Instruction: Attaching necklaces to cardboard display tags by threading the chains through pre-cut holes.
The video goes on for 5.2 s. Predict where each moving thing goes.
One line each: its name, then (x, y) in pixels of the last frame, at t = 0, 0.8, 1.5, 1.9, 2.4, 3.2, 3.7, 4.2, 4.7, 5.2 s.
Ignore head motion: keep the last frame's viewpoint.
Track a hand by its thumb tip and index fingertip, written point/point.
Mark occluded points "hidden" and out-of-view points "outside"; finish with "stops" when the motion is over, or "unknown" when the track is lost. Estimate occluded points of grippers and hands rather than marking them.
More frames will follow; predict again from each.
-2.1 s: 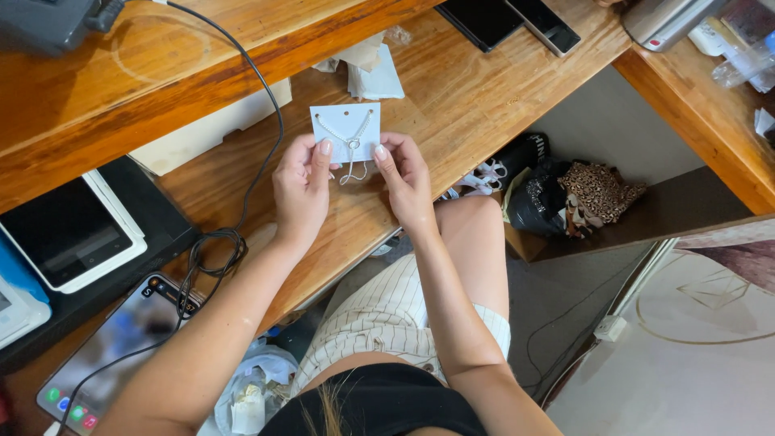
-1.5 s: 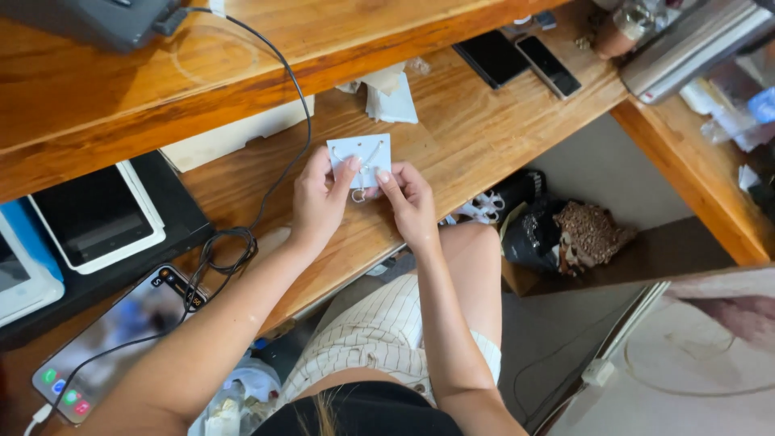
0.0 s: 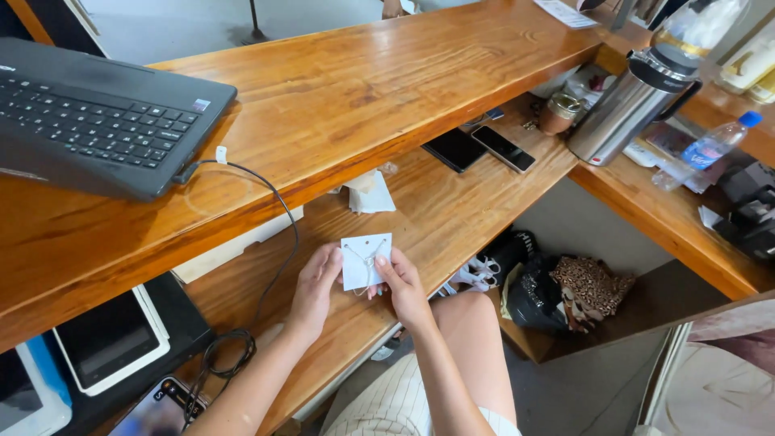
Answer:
left hand: (341, 249)/(351, 247) (336, 252)/(341, 262) (344, 262)/(337, 244) (340, 258)/(338, 247) (346, 260)/(338, 244) (337, 253)/(333, 250) (342, 258)/(342, 262) (335, 255)/(334, 254) (338, 257)/(337, 255) (342, 260)/(342, 260)

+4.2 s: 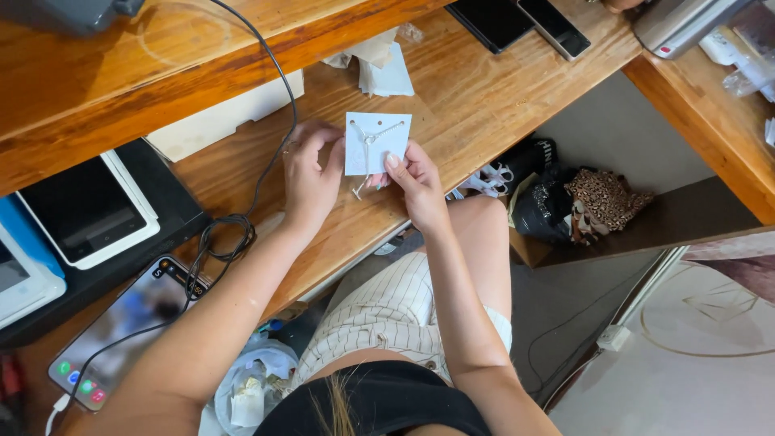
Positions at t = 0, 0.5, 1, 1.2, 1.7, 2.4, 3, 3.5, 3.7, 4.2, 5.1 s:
white cardboard display tag: (377, 143) (381, 142) (387, 144) (389, 144) (381, 140) (373, 139) (350, 125) (371, 135) (365, 130) (404, 112) (400, 130)
silver chain necklace: (368, 142) (369, 145) (378, 148) (386, 151) (377, 149) (387, 140) (370, 152) (369, 164) (371, 160) (375, 157) (384, 170)
left hand: (343, 138)/(343, 137) (347, 140)/(346, 137) (351, 144)/(352, 144) (353, 139)/(350, 134) (377, 157)/(372, 178) (364, 151)/(364, 169) (349, 138)/(355, 153) (351, 141)/(361, 161) (376, 151)/(371, 161) (373, 155)/(370, 165) (384, 171)/(387, 176)
right hand: (387, 157)/(380, 154) (386, 157)/(379, 154) (391, 156)/(383, 154) (394, 154)/(386, 152) (386, 156)/(382, 156) (404, 124)/(398, 134) (386, 152)/(388, 148) (390, 143)/(385, 149) (387, 135)/(383, 140) (418, 130)/(413, 139) (411, 142)/(416, 133)

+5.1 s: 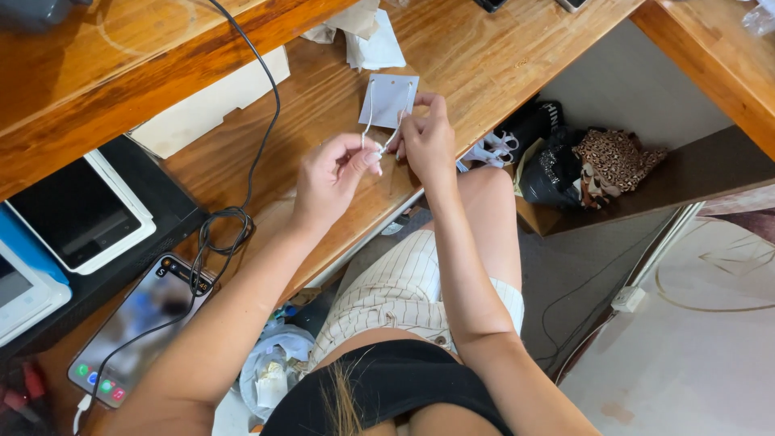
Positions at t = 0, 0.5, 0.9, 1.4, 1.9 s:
white cardboard display tag: (389, 101) (373, 118) stops
silver chain necklace: (378, 145) (363, 133) (362, 134) (364, 139) (361, 141)
left hand: (376, 147)/(381, 151) (357, 126)/(360, 139) (354, 129)/(363, 146) (349, 129)/(357, 138) (330, 138)/(343, 155)
right hand: (404, 113)/(409, 103) (367, 138)/(365, 115) (363, 131)/(361, 128) (383, 120)/(367, 122) (369, 132)/(364, 130)

